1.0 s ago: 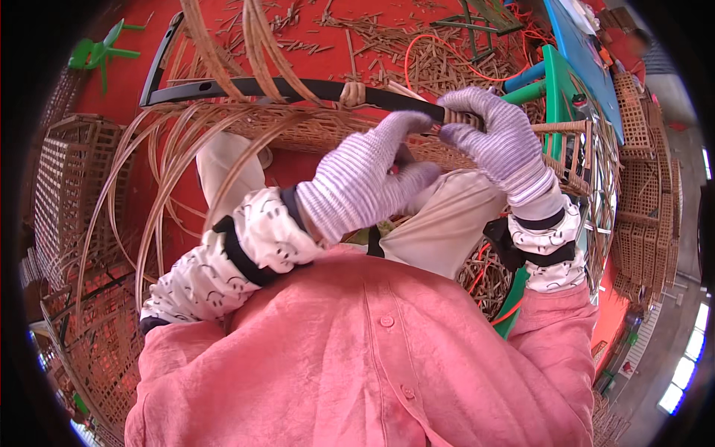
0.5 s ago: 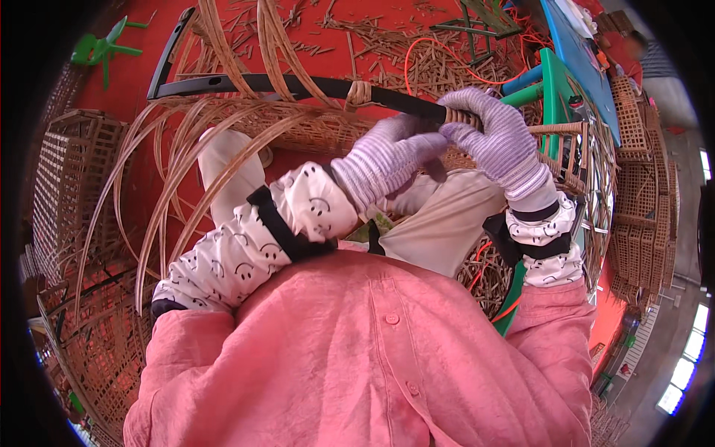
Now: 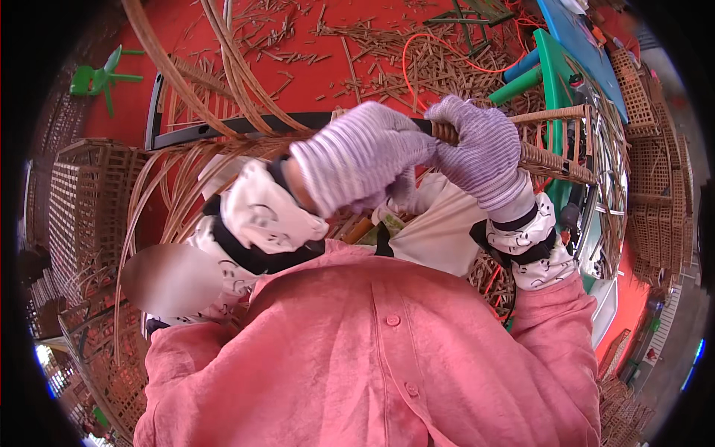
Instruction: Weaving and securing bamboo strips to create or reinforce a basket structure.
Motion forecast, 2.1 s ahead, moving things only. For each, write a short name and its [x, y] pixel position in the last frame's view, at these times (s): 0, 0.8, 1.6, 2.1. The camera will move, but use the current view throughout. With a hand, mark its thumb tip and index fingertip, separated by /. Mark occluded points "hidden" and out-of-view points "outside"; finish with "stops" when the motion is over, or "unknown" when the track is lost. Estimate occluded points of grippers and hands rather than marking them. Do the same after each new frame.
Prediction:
black basket frame woven with bamboo strips: [352, 134] [407, 148] [377, 153] [389, 154]
gray pneumatic staple gun: [571, 215] [571, 215] [600, 189] [623, 190]
left hand: [428, 145]/[424, 165] [429, 142]/[426, 131] [432, 136]/[420, 133] [451, 139]/[433, 131]
right hand: [419, 147]/[433, 121] [439, 164]/[459, 133] [589, 189]/[592, 187] [615, 263]/[610, 208]

